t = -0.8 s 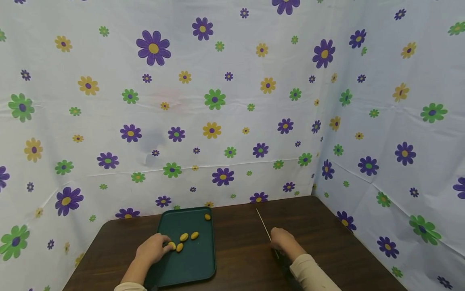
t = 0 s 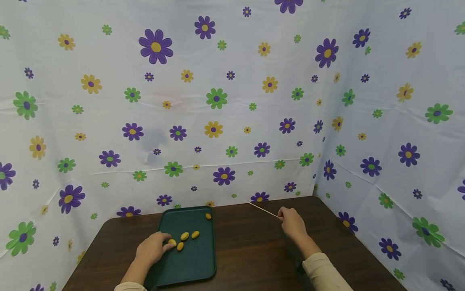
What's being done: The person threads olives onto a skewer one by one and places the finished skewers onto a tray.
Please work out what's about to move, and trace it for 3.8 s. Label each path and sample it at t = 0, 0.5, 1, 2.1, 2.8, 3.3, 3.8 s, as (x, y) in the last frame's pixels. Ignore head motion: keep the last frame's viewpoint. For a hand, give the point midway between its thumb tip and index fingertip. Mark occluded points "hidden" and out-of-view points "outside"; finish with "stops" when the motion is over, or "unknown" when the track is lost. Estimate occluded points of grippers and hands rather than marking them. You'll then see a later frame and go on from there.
thin wooden skewer: (268, 213) (263, 205) (258, 204) (256, 203) stops
yellow-green olive: (172, 242) (172, 242) (171, 246) (169, 244) (173, 231) (176, 224) (179, 220)
left hand: (171, 247) (171, 246) (169, 251) (167, 249) (171, 236) (174, 229) (177, 225)
right hand: (281, 221) (283, 212) (280, 212) (281, 207) stops

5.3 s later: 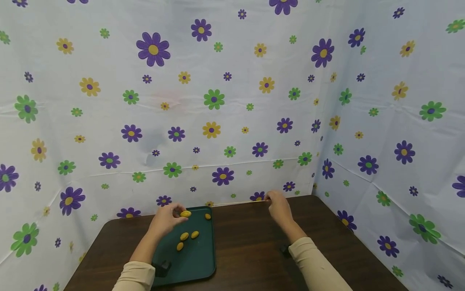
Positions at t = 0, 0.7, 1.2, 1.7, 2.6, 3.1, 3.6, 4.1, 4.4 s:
thin wooden skewer: (243, 202) (238, 204) (232, 206) (228, 211) (226, 212) (226, 213) (225, 215) stops
yellow-green olive: (185, 213) (189, 213) (192, 215) (194, 218) (193, 218) (193, 219) stops
left hand: (184, 218) (188, 219) (191, 220) (193, 222) (192, 223) stops
right hand: (269, 204) (265, 204) (260, 207) (254, 210) (255, 212) (253, 213) (252, 215) stops

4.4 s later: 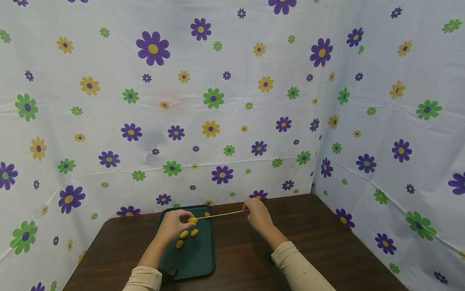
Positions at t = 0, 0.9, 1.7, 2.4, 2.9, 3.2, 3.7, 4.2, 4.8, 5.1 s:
thin wooden skewer: (222, 214) (220, 216) (219, 219) (217, 219) (216, 218) (215, 219) (214, 220) stops
right hand: (249, 214) (248, 216) (248, 217) (247, 218) (246, 218) (244, 220) (243, 221) stops

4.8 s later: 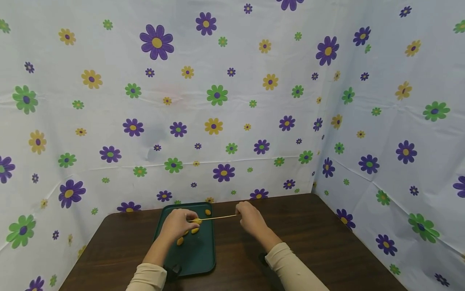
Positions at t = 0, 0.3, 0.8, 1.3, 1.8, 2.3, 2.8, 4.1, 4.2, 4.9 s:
thin wooden skewer: (214, 218) (213, 218) (211, 220) (210, 220) (209, 220) (207, 220) (206, 221) (202, 223) (201, 223) (198, 225)
right hand: (242, 219) (241, 220) (239, 220) (239, 221) (238, 222) (236, 222) (233, 222) (229, 225) (229, 225) (225, 226)

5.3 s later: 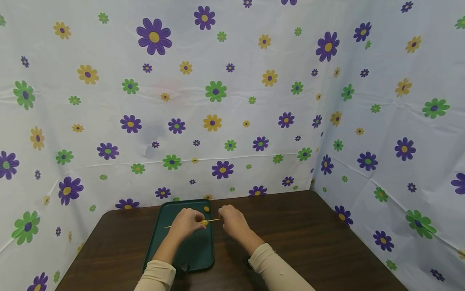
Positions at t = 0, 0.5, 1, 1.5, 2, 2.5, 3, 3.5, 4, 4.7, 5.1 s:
thin wooden skewer: (195, 223) (194, 221) (206, 221) (218, 218) (219, 217) (217, 218) (215, 223) (212, 224) stops
yellow-green olive: (203, 222) (203, 221) (211, 222) (223, 220) (225, 218) (224, 220) (222, 224) (219, 225) stops
yellow-green olive: (179, 239) (179, 239) (179, 239) (179, 239) (179, 238) (180, 236) (180, 233) (180, 231) (181, 230) (184, 230) (185, 229)
left hand: (204, 229) (203, 227) (188, 212) (174, 233) (178, 242) (179, 240) (180, 237) (179, 236) (181, 234) (185, 234) (185, 233)
right hand: (222, 225) (222, 223) (231, 224) (242, 222) (244, 221) (243, 221) (241, 222) (239, 223) stops

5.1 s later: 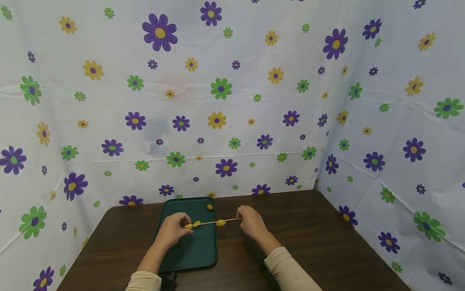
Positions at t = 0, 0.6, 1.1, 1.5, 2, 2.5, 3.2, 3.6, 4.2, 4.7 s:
thin wooden skewer: (213, 222) (212, 223) (211, 223) (210, 223) (208, 224) (208, 224) (206, 224) stops
yellow-green olive: (221, 223) (219, 223) (219, 223) (217, 223) (216, 224) (215, 224) (213, 225) stops
yellow-green olive: (189, 227) (191, 226) (192, 226) (192, 226) (193, 226) (195, 226) (197, 227) (198, 227) stops
left hand: (189, 231) (191, 231) (192, 231) (193, 230) (194, 231) (196, 231) (197, 232) (199, 231) stops
right hand: (241, 223) (240, 223) (239, 223) (238, 223) (236, 223) (235, 224) (234, 224) stops

